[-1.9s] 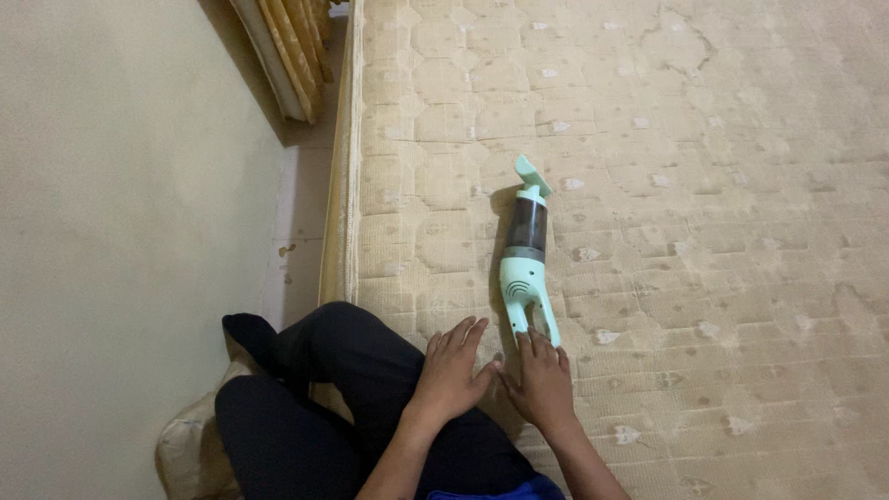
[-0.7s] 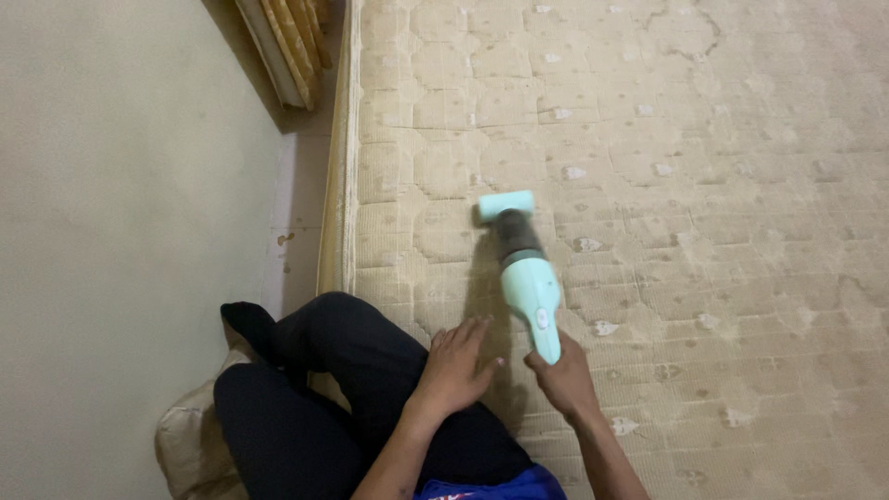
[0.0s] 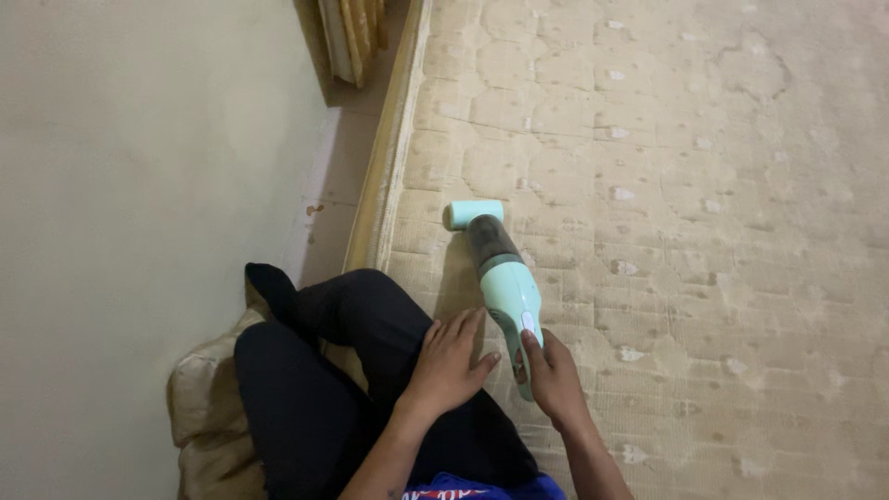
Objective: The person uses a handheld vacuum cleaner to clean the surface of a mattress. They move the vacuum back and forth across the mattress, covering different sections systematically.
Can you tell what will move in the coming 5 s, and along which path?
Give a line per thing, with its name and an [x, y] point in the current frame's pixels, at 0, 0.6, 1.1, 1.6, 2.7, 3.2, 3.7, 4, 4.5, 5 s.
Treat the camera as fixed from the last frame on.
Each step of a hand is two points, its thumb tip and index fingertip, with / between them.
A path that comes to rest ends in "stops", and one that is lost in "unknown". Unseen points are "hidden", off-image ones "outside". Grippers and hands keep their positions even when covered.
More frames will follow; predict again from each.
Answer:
mint green handheld vacuum cleaner: [504, 276] [503, 284] [469, 253] [461, 248] [519, 276] [531, 244] [570, 288] [569, 261] [582, 257] [614, 279]
left hand: [496, 356]/[477, 307] [489, 347]/[469, 297] [475, 340]/[451, 292] [476, 334]/[452, 287] [494, 344]/[473, 294] [496, 331]/[481, 282] [524, 348]/[512, 299] [527, 334]/[515, 286] [545, 319]/[529, 275] [561, 332]/[550, 288]
right hand: [527, 328]/[517, 350] [534, 330]/[529, 356] [498, 285]/[493, 314] [488, 284]/[494, 319] [522, 342]/[533, 345] [526, 304]/[544, 308] [555, 352]/[570, 357] [549, 315]/[569, 318] [567, 311]/[584, 319] [593, 331]/[612, 335]

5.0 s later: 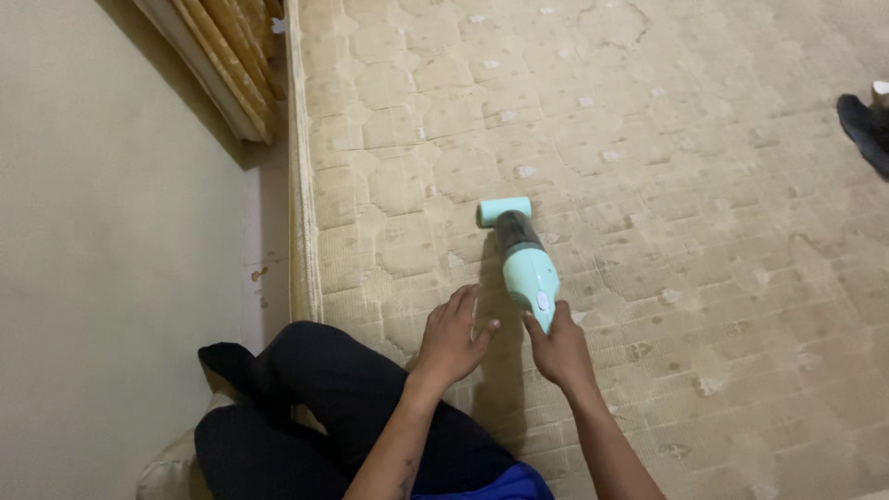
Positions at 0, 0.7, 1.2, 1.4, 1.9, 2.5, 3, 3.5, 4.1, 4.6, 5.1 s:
mint green handheld vacuum cleaner: [525, 260] [527, 285] [524, 252] [496, 233] [469, 274] [409, 257] [376, 233] [365, 250] [381, 275] [369, 264] [396, 283]
left hand: [495, 324]/[475, 285] [491, 324]/[471, 285] [483, 322]/[463, 282] [471, 316]/[449, 277] [463, 301]/[438, 285] [406, 251]/[391, 259] [373, 228]/[347, 231] [360, 246]/[336, 249] [379, 271]/[353, 271] [365, 261]/[341, 262] [395, 275]/[362, 276]
right hand: [527, 312]/[548, 310] [538, 344]/[556, 332] [527, 303]/[545, 296] [505, 283]/[519, 274] [489, 325]/[499, 330] [429, 310]/[445, 306] [388, 279]/[408, 279] [384, 301]/[405, 302] [404, 331]/[421, 326] [387, 316]/[408, 312] [422, 340]/[436, 330]

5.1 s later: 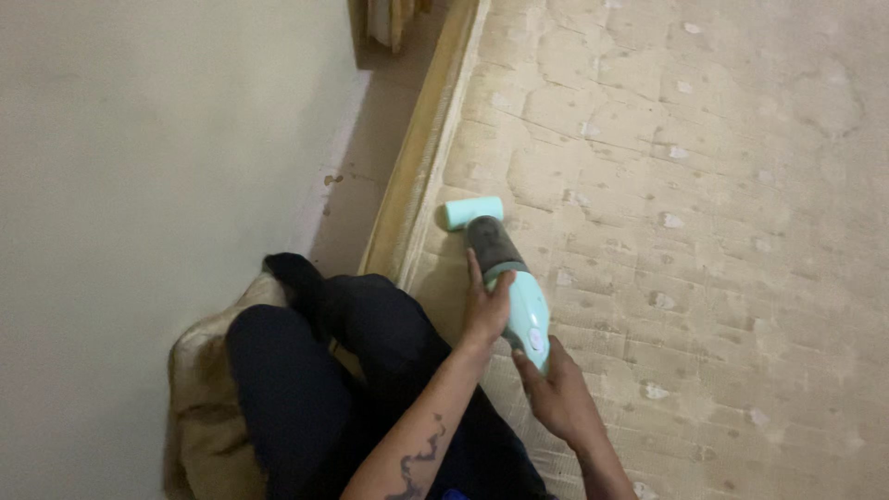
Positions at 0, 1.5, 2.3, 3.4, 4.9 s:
mint green handheld vacuum cleaner: [508, 281] [488, 299] [482, 293] [483, 275] [471, 264]
left hand: [512, 273]/[467, 252] [487, 284]/[456, 258] [481, 279]/[448, 255] [481, 261]/[448, 238] [473, 248]/[444, 227]
right hand: [520, 354]/[529, 347] [498, 363]/[483, 376] [490, 358]/[476, 372] [492, 332]/[474, 348] [476, 317]/[460, 336]

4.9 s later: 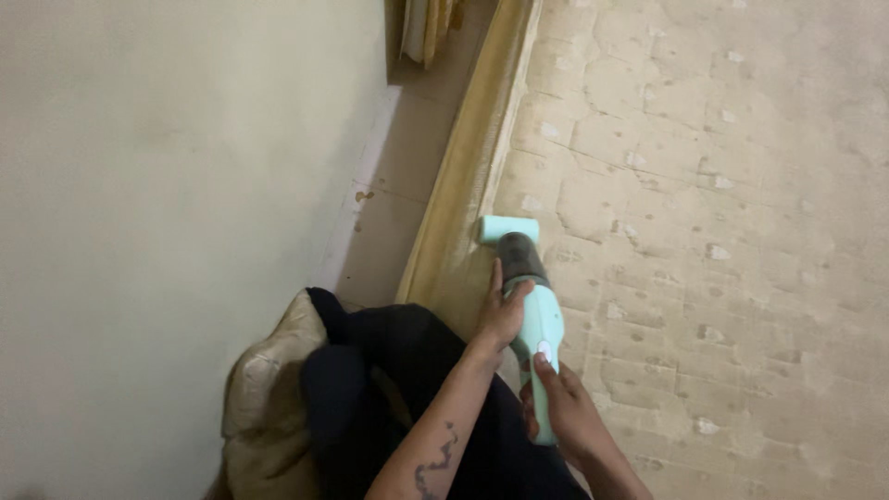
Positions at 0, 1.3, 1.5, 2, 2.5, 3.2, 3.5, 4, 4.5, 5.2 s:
mint green handheld vacuum cleaner: [531, 299] [551, 292] [542, 300] [540, 297] [542, 272] [532, 285] [533, 293] [533, 292] [538, 308] [539, 293]
left hand: [532, 283]/[496, 257] [550, 277]/[520, 252] [538, 303]/[509, 270] [543, 284]/[510, 254] [542, 261]/[510, 231] [527, 276]/[503, 242] [529, 281]/[501, 244] [531, 284]/[502, 247] [538, 301]/[505, 263] [538, 286]/[504, 251]
right hand: [542, 355]/[522, 372] [558, 334]/[536, 360] [548, 350]/[525, 365] [546, 341]/[529, 359] [547, 317]/[529, 332] [530, 334]/[510, 342] [533, 348]/[514, 357] [533, 343]/[518, 354] [540, 364]/[523, 372] [540, 346]/[524, 357]

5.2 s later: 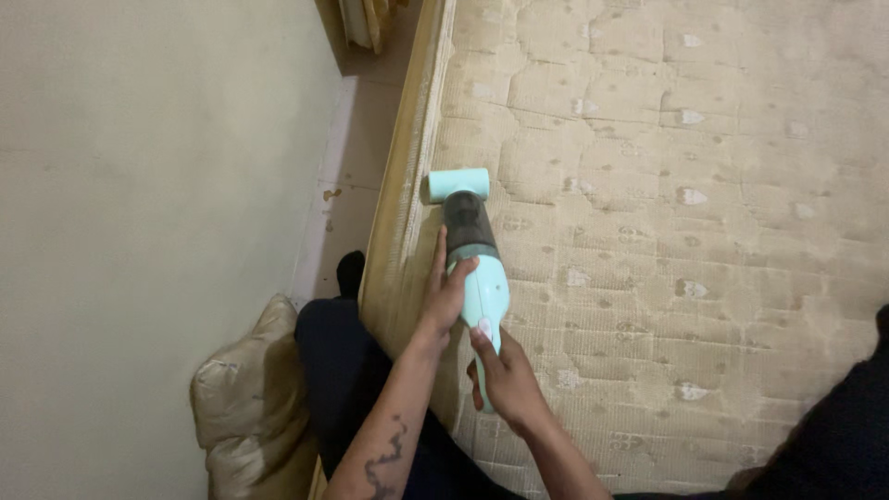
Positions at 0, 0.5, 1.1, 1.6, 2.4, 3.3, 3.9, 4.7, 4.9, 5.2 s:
mint green handheld vacuum cleaner: [476, 268] [470, 222] [480, 236] [487, 186] [524, 229] [520, 213] [489, 252] [478, 221] [476, 245] [473, 270]
left hand: [474, 260]/[442, 227] [466, 215]/[439, 186] [481, 228]/[447, 195] [489, 180]/[458, 151] [526, 222]/[494, 190] [522, 206]/[486, 173] [490, 244]/[456, 212] [478, 215]/[446, 186] [474, 237]/[443, 209] [470, 262]/[442, 230]
right hand: [477, 327]/[466, 341] [469, 274]/[461, 294] [480, 291]/[471, 308] [491, 234]/[479, 254] [527, 277]/[511, 294] [523, 264]/[510, 275] [494, 302]/[483, 316] [480, 271]/[470, 285] [476, 295]/[468, 302] [471, 328]/[465, 338]

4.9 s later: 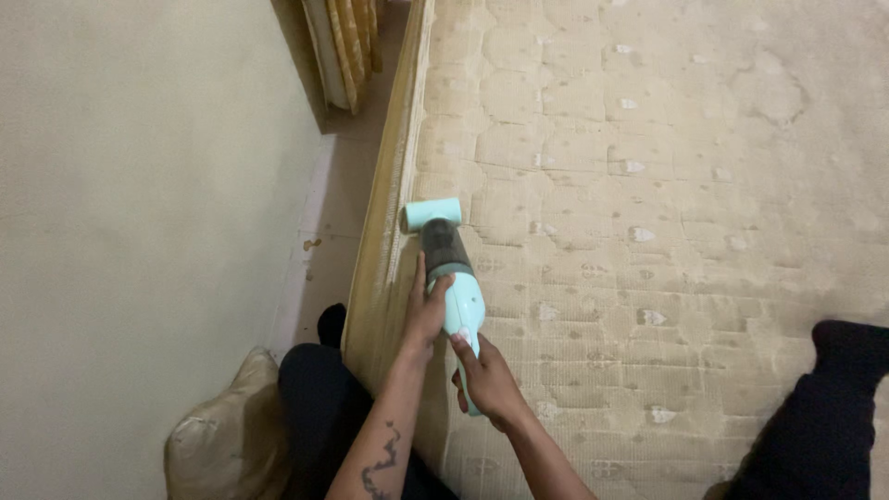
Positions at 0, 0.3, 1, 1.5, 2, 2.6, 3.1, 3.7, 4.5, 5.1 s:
mint green handheld vacuum cleaner: [454, 285] [453, 308] [503, 271] [518, 267] [496, 184] [473, 216] [478, 244] [465, 307] [455, 292] [456, 305]
left hand: [452, 278]/[422, 253] [450, 301]/[422, 272] [497, 258]/[458, 228] [530, 262]/[480, 244] [508, 180]/[461, 182] [487, 218]/[440, 231] [495, 251]/[444, 231] [478, 309]/[431, 287] [466, 292]/[421, 271] [470, 308]/[421, 285]
right hand: [456, 332]/[450, 339] [453, 363]/[448, 374] [506, 370]/[527, 353] [525, 332]/[543, 318] [508, 236]/[525, 241] [488, 259]/[504, 267] [490, 306]/[502, 311] [481, 374]/[489, 383] [465, 351]/[474, 367] [469, 367]/[476, 371]

